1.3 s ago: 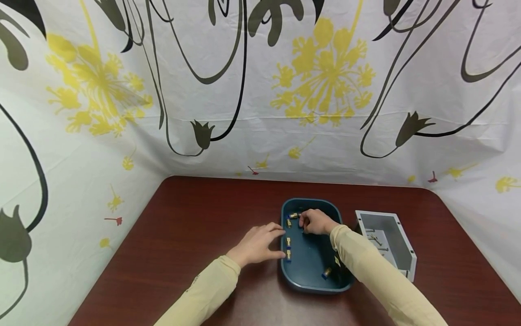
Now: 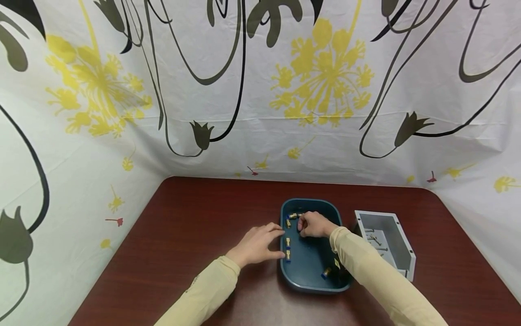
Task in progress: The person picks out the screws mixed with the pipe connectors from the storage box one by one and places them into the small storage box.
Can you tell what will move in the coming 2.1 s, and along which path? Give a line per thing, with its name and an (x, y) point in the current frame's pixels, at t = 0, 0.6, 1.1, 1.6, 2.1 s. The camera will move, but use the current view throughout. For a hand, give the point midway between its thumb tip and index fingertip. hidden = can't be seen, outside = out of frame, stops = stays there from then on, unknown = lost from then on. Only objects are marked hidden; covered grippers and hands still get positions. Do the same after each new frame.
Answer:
small metal screw: hidden (298, 223) (306, 216) (318, 216) (345, 216)
right hand: (305, 232) (307, 224) (314, 219) (330, 217) (352, 217)

